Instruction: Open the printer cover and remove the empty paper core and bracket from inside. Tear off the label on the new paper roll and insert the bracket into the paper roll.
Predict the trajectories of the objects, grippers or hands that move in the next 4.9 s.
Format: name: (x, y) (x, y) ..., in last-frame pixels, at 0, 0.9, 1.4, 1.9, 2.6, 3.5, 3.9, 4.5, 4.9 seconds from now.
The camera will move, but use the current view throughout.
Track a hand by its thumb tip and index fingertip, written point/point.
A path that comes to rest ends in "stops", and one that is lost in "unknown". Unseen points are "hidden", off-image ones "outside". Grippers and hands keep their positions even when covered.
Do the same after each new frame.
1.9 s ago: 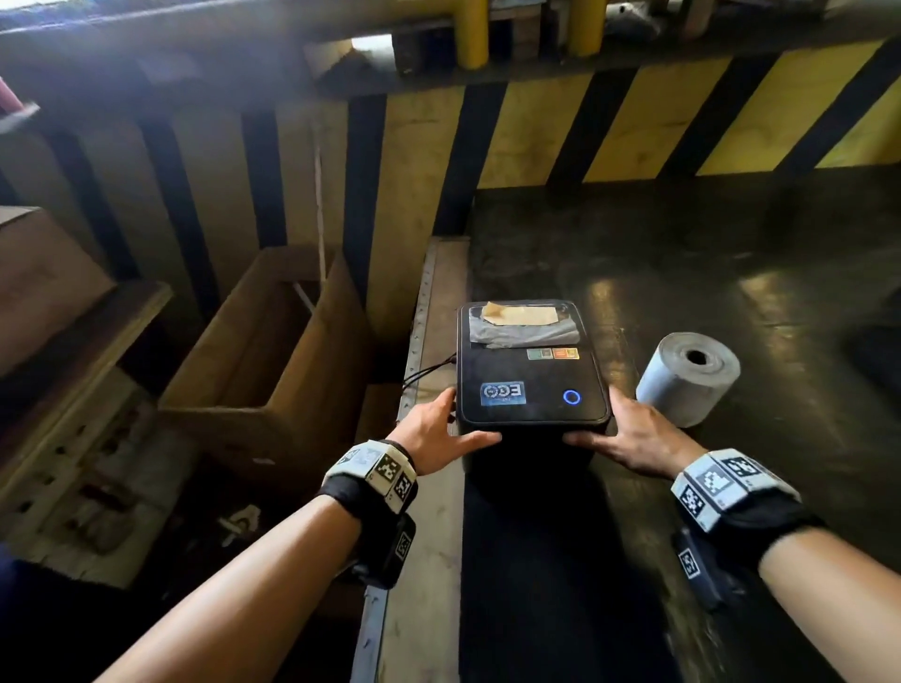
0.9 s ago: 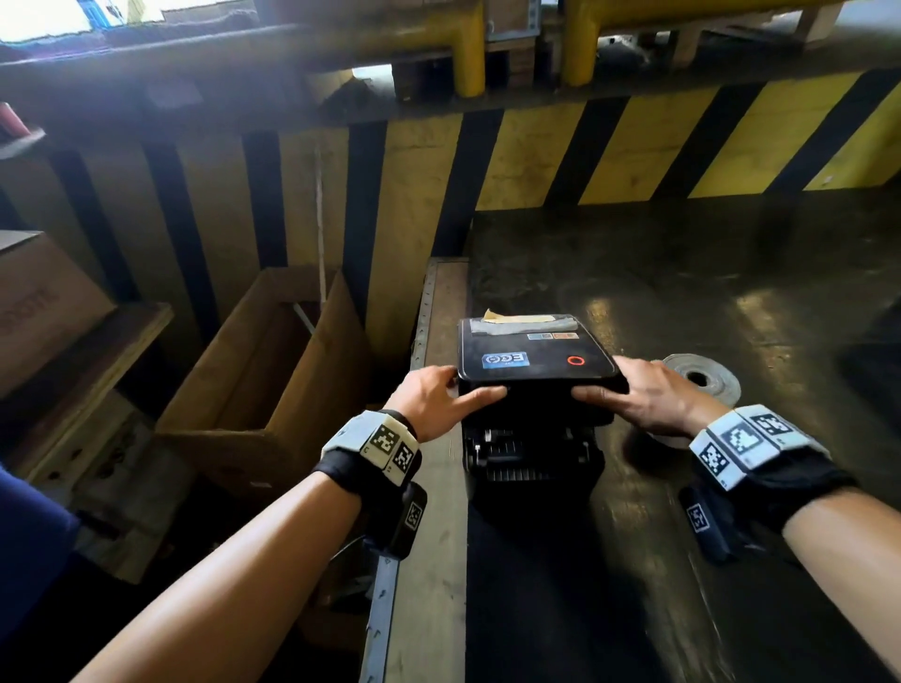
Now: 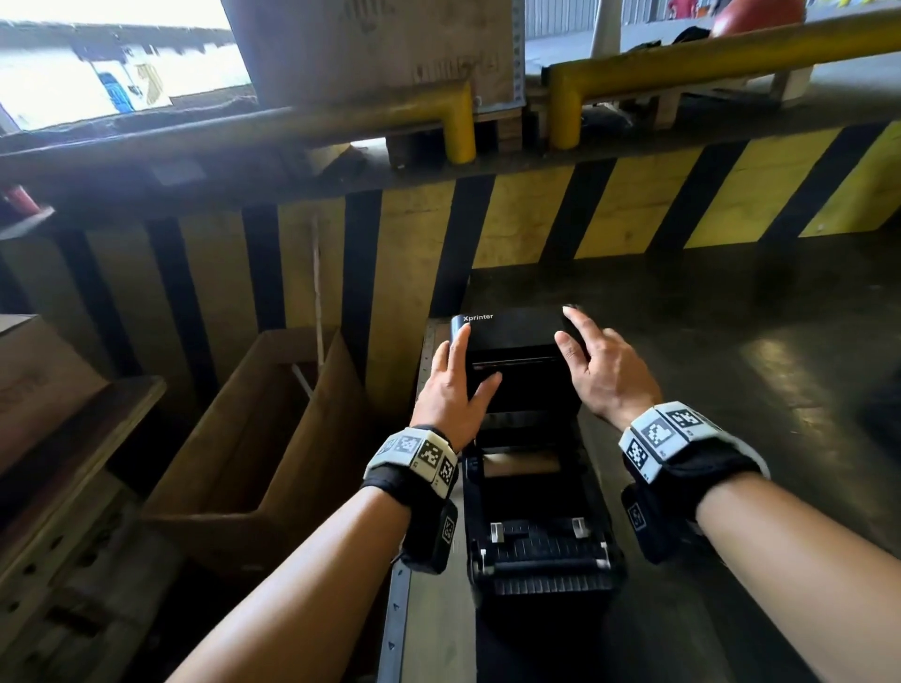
brown cardboard core: (520, 463) (520, 463) (522, 459) (562, 485) (786, 614) (761, 648) (771, 658) (734, 678) outside
black spindle bracket: hidden hidden (565, 457) (622, 505) outside (865, 656) (897, 654) outside (884, 648)
black bracket end plate: hidden hidden (480, 460) (507, 466) (706, 618) (627, 665) hidden hidden hidden
left hand: (497, 372)/(465, 321) (481, 381)/(428, 346) (495, 472)/(479, 443) (500, 482)/(513, 459) (715, 623)/(721, 608) outside/(615, 629) outside/(699, 638) outside/(677, 666) (738, 619)/(684, 570)
right hand: (559, 336)/(565, 309) (576, 349)/(602, 335) (566, 483)/(557, 439) (634, 493)/(635, 503) (836, 595)/(827, 585) (821, 623)/(791, 600) (841, 612)/(819, 590) (890, 613)/(868, 600) (866, 559)/(854, 540)

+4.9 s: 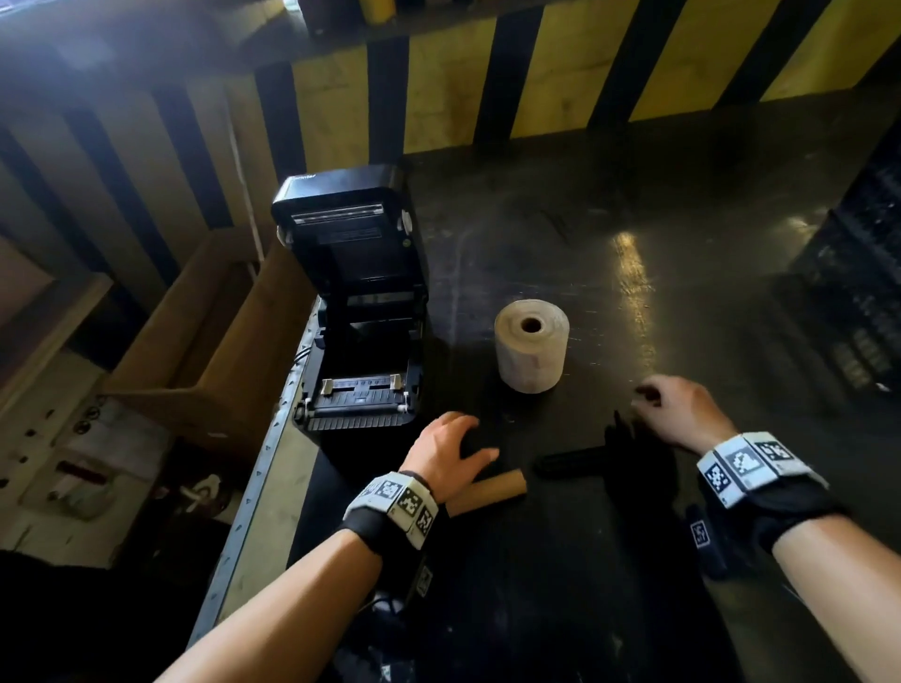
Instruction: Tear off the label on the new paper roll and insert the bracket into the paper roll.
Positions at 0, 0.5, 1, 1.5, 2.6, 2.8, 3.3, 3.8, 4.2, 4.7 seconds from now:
white paper roll: (531, 345) (527, 341) (540, 358) (549, 333) (510, 347) (512, 345) (508, 351) (509, 358) (510, 370) (515, 379)
small white label: hidden hidden hidden hidden hidden hidden hidden hidden (548, 364) (576, 368)
left hand: (496, 447)/(477, 415) (504, 366)/(508, 338) (498, 374)/(503, 344) (519, 316)/(499, 290) (504, 323)/(478, 297) (503, 320)/(479, 295) (503, 329)/(479, 301) (504, 336)/(479, 308) (507, 344)/(482, 318) (515, 354)/(494, 335)
right hand: (628, 405)/(635, 393) (509, 345)/(534, 305) (507, 359)/(551, 330) (589, 303)/(571, 325) (545, 341)/(550, 332) (544, 340)/(547, 315) (541, 346)/(545, 340) (538, 352)/(545, 349) (541, 362)/(546, 361) (592, 364)/(583, 356)

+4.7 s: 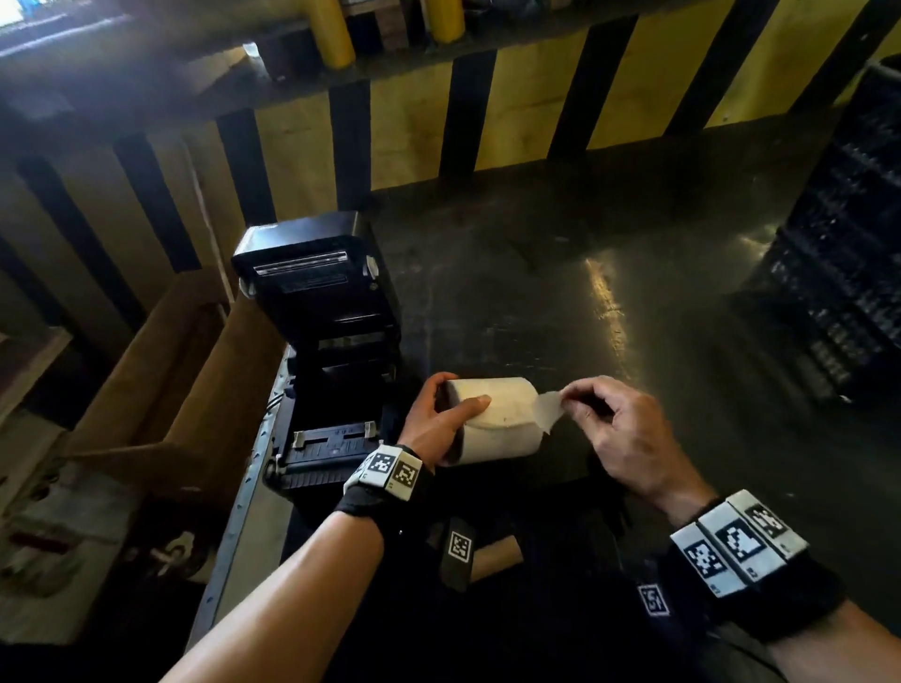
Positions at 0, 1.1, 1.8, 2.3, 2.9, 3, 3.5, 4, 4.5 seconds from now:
white paper roll: (491, 420) (502, 431) (493, 437) (402, 442) (359, 488) (359, 493) (429, 484) (491, 469) (486, 460)
black spindle bracket: (580, 493) (584, 488) (646, 466) (555, 479) (395, 531) (381, 547) (455, 487) (519, 449) (515, 439)
black bracket end plate: hidden hidden hidden hidden hidden hidden hidden (388, 533) (406, 543)
small white label: (549, 408) (601, 426) stops
left hand: (489, 395)/(467, 376) (498, 420)/(472, 387) (488, 424)/(463, 385) (366, 441)/(372, 377) (289, 526)/(334, 418) (295, 530)/(340, 414) (363, 485)/(377, 414) (401, 558)/(396, 514) (400, 561)/(402, 538)
right hand: (565, 403)/(555, 396) (601, 474)/(612, 457) (661, 457)/(670, 442) (591, 459)/(599, 431) (435, 469)/(421, 426) (436, 451)/(401, 435) (457, 464)/(460, 427) (515, 447)/(508, 441) (511, 441)/(508, 425)

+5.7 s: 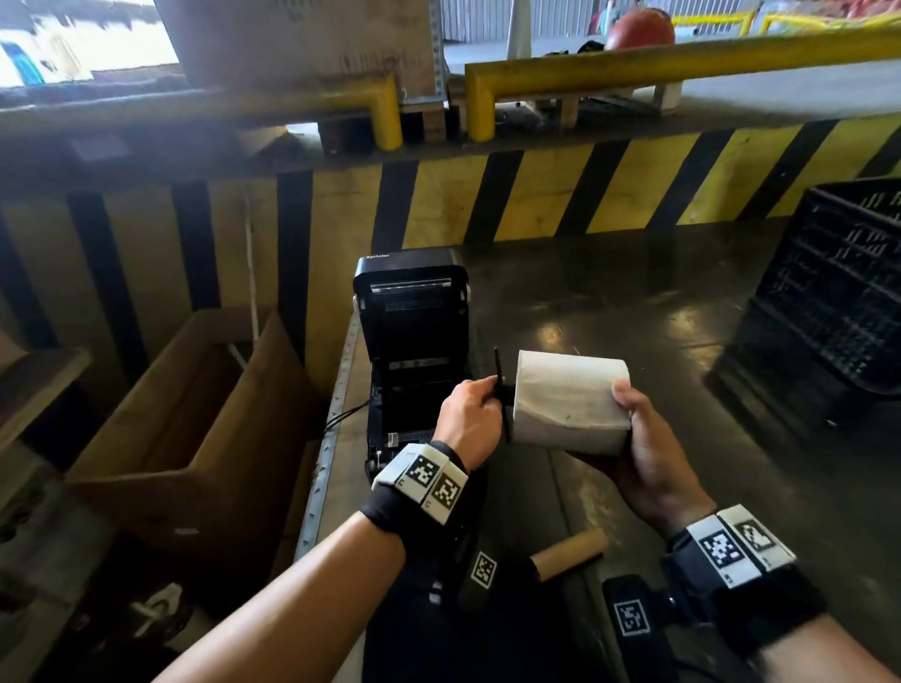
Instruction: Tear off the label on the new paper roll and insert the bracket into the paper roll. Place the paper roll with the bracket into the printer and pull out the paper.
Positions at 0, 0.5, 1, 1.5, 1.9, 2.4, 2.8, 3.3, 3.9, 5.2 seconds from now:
white paper roll: (570, 401) (545, 397) (540, 396) (540, 381) (474, 338) (425, 342) (423, 366) (432, 396) (431, 404) (428, 402)
black spindle bracket: (629, 404) (593, 370) (584, 367) (588, 356) (520, 328) (457, 321) (453, 346) (461, 371) (460, 380) hidden
black bracket end plate: (500, 391) (481, 388) (476, 383) (478, 375) (411, 342) (368, 340) (373, 356) (386, 383) (386, 392) hidden
left hand: (497, 395)/(512, 379) (475, 392)/(495, 399) (478, 379)/(496, 380) (477, 347)/(500, 357) (423, 331)/(436, 323) (386, 341)/(389, 316) (397, 356)/(388, 339) (404, 390)/(384, 360) (405, 404)/(385, 373) (400, 422)/(394, 430)
right hand: (611, 383)/(582, 375) (575, 378)/(561, 359) (566, 373)/(550, 356) (570, 362)/(559, 337) (521, 300)/(496, 291) (454, 308)/(451, 313) (455, 351)/(452, 343) (462, 377)/(461, 372) (465, 383)/(459, 378) (450, 414)/(458, 415)

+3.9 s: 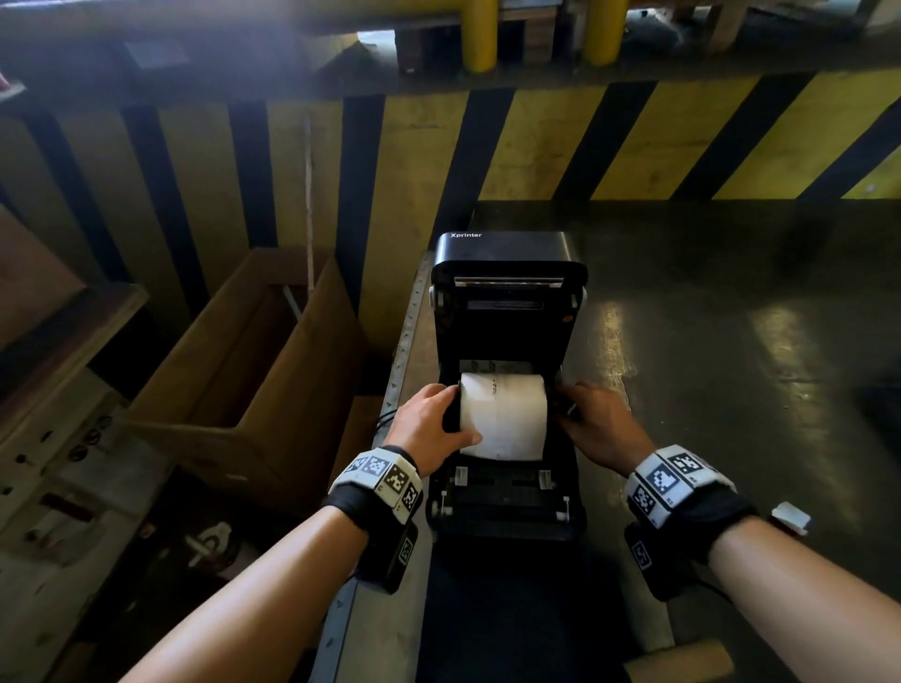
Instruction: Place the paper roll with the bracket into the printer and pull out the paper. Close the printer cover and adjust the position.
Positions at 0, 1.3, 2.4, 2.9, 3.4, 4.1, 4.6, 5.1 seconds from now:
white paper roll: (503, 415) (507, 424) (510, 436) (513, 453) (513, 481) (511, 492) (508, 659) (508, 659)
left hand: (480, 433)/(457, 383) (471, 453)/(462, 459) (469, 459)/(456, 442) (480, 486)/(480, 481) (474, 506)/(476, 502) (483, 602)/(479, 590) (452, 308)/(440, 289) (464, 238)/(447, 251)
right hand: (558, 413)/(549, 403) (536, 456)/(543, 452) (540, 462)/(555, 449) (537, 501)/(533, 493) (549, 522)/(544, 519) (553, 605)/(541, 594) (587, 351)/(587, 341) (570, 253)/(572, 236)

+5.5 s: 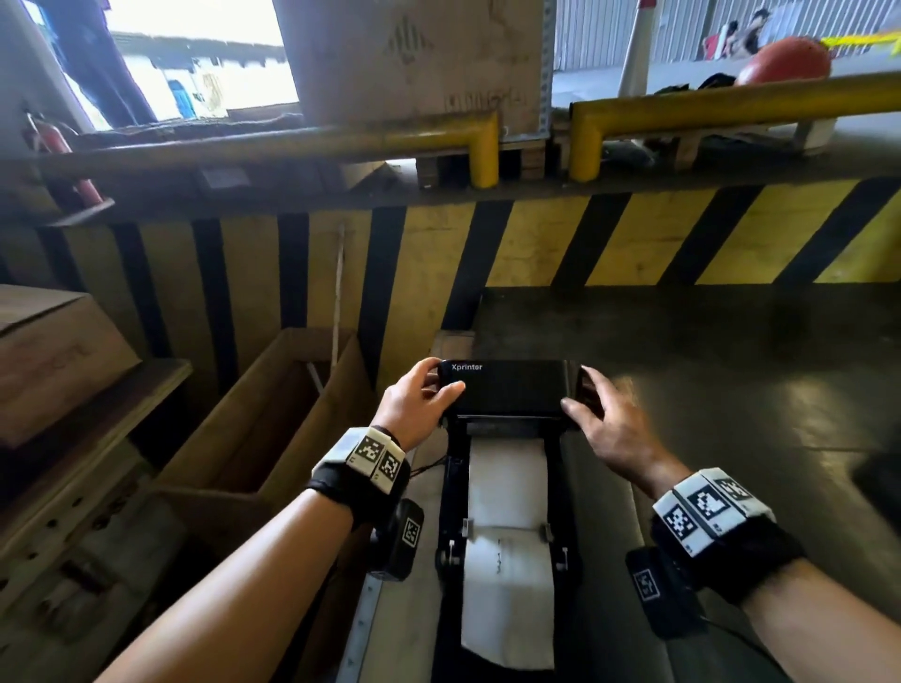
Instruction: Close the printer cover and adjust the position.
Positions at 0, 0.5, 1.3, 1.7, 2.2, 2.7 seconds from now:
black printer cover: (510, 390) (508, 483) stops
left hand: (462, 385)/(446, 365) (455, 555)/(437, 478) (474, 535)/(457, 483) stops
right hand: (562, 402)/(575, 370) (552, 566)/(570, 508) (549, 542)/(559, 499) stops

